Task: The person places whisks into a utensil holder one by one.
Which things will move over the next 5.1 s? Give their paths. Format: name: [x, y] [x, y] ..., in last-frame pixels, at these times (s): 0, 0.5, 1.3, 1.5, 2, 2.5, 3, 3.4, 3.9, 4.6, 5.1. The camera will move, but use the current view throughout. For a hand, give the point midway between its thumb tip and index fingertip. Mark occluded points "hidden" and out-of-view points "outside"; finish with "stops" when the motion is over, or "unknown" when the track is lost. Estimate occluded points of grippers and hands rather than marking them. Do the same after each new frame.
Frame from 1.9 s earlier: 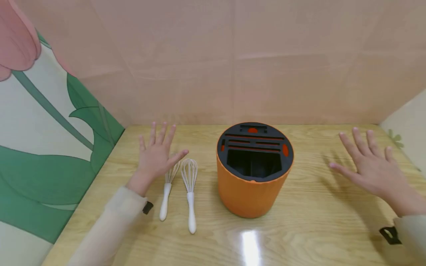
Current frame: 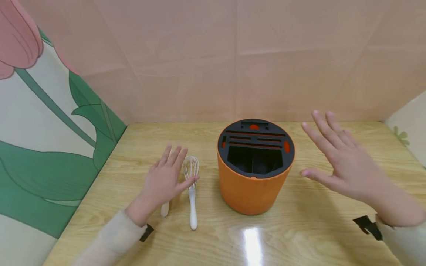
white whisk: [192, 191] [192, 191] [192, 191] [192, 191] [192, 191] [192, 192] [190, 190] [188, 190] [187, 186] [190, 180] [192, 173]
left hand: [200, 163] [198, 171] [197, 187] [197, 192] [196, 197] [199, 198] [199, 195] [196, 195] [197, 187] [199, 182] [201, 176]
right hand: [309, 150] [295, 155] [281, 162] [280, 162] [278, 164] stops

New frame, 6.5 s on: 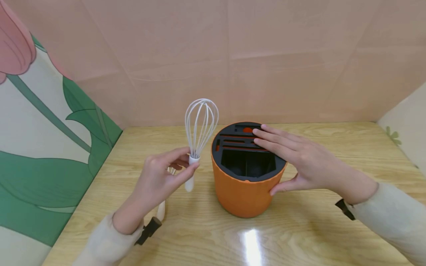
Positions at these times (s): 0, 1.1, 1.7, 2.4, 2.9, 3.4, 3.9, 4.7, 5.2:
white whisk: [194, 157] [201, 137] [213, 131] [241, 135] [260, 146] [267, 157] [268, 162] [268, 165] [266, 167]
left hand: [205, 161] [212, 142] [225, 136] [250, 141] [268, 151] [279, 162] [276, 168] [276, 166] [264, 164]

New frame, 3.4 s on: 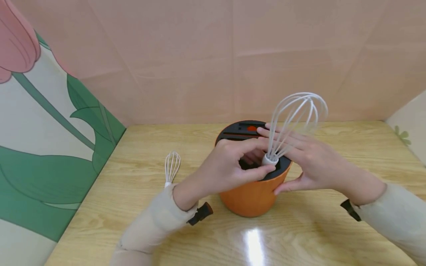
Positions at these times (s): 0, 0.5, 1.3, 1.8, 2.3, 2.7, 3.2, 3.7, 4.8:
white whisk: [272, 157] [273, 162] [272, 165] stops
left hand: [284, 161] [281, 169] [281, 166] [268, 164] [251, 160] [241, 164] [225, 159] [207, 158] [184, 163]

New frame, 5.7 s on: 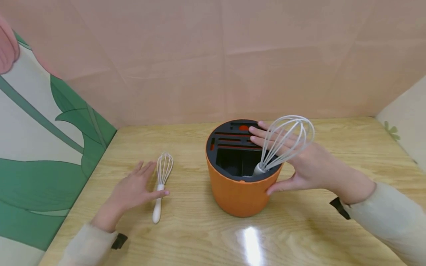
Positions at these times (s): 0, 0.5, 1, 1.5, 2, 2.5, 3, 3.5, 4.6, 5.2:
white whisk: [161, 187] [161, 187] [161, 187] [159, 186] [158, 187] [159, 187] [161, 182] [165, 181] [176, 177] [178, 174]
left hand: [169, 177] [171, 184] [171, 193] [168, 193] [167, 191] [167, 190] [168, 186] [172, 185] [183, 183] [186, 180]

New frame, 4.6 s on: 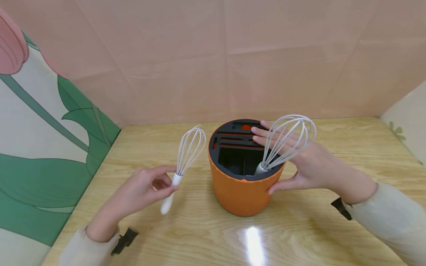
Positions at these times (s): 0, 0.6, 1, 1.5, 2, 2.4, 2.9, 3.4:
white whisk: [178, 176] [180, 172] [177, 165] [182, 156] [188, 143] [190, 132] [201, 122] [214, 124]
left hand: [186, 181] [189, 179] [186, 175] [192, 165] [199, 151] [202, 140] [215, 130] [226, 133]

